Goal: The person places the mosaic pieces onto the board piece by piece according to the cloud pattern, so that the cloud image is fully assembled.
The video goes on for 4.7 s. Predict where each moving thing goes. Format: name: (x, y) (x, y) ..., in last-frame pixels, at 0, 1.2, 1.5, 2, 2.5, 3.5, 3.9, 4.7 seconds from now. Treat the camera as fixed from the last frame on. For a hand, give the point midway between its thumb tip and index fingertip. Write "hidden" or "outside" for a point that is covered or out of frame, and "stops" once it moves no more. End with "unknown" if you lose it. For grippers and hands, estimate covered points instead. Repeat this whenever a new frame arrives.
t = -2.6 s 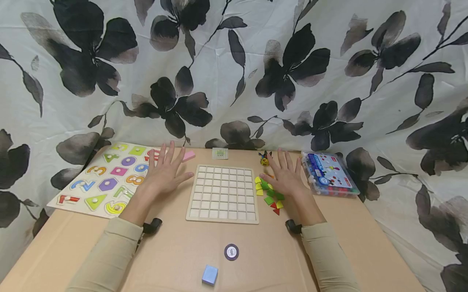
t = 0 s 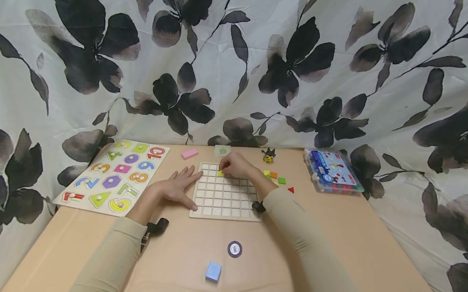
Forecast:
orange square tile: (273, 174) (273, 174) (273, 174) (274, 173) (235, 166) (228, 174) stops
right hand: (219, 172) (259, 157) (270, 169) (268, 170) (234, 166) (237, 165) (261, 164) (263, 171)

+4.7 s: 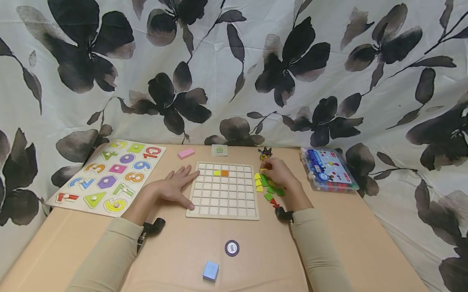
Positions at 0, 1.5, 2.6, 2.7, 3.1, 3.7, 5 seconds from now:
yellow quarter-circle tile: (263, 172) (232, 174) stops
yellow quarter-circle tile: hidden hidden (272, 181) (272, 181) (268, 177) (224, 172) (208, 180)
right hand: (259, 171) (233, 168) (269, 184) (269, 183) (265, 174) (225, 173) (228, 171)

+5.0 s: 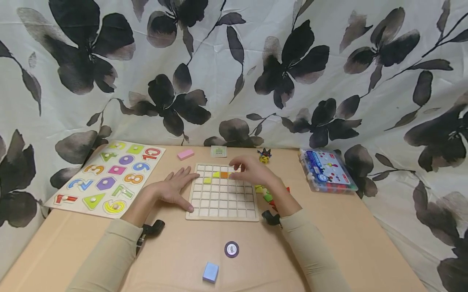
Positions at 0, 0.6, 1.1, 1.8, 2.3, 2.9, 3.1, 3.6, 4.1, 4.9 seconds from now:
green square tile: (278, 181) (278, 181) (278, 180) (243, 157) (220, 172) (216, 180) stops
right hand: (228, 172) (272, 176) (276, 180) (243, 158) (218, 173) (214, 181) (215, 180) (237, 160) (261, 163) (262, 175)

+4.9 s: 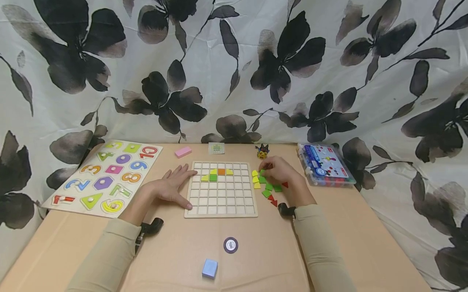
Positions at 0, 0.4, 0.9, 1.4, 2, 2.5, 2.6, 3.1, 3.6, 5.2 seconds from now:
green square tile: (262, 173) (255, 155) (231, 161) (223, 170) (222, 178) stops
green square tile: (263, 180) (263, 180) (263, 180) (263, 180) (263, 180) (263, 180) (263, 180) (261, 180) (261, 180) (234, 172)
right hand: (260, 171) (254, 154) (231, 161) (223, 171) (220, 178) (238, 162) (244, 162) (259, 179) (259, 181) (233, 172)

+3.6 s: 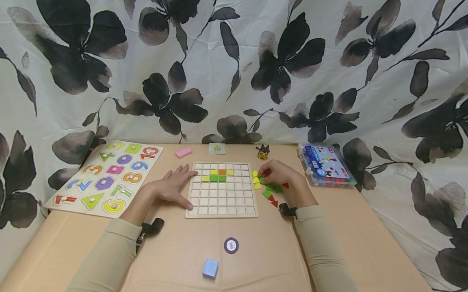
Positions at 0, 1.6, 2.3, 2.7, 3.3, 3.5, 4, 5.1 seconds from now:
green square tile: (262, 180) (234, 172) (229, 178) stops
yellow quarter-circle tile: (255, 174) hidden hidden hidden (255, 175) (256, 175) (261, 173) (237, 178)
right hand: (259, 181) (234, 172) (229, 179) (238, 166) (254, 174) (255, 175) (259, 172) (234, 178)

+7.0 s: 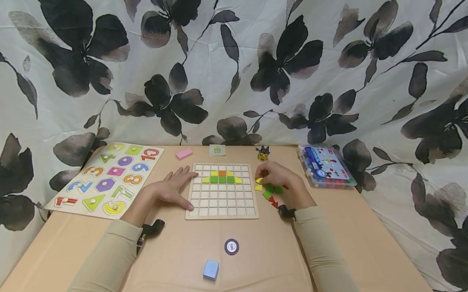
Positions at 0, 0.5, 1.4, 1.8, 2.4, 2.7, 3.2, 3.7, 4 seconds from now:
yellow quarter-circle tile: (259, 180) (247, 171) (205, 186) stops
right hand: (257, 182) (245, 173) (202, 185) (202, 185) (202, 189) (211, 179) (256, 172) (268, 189) (268, 187)

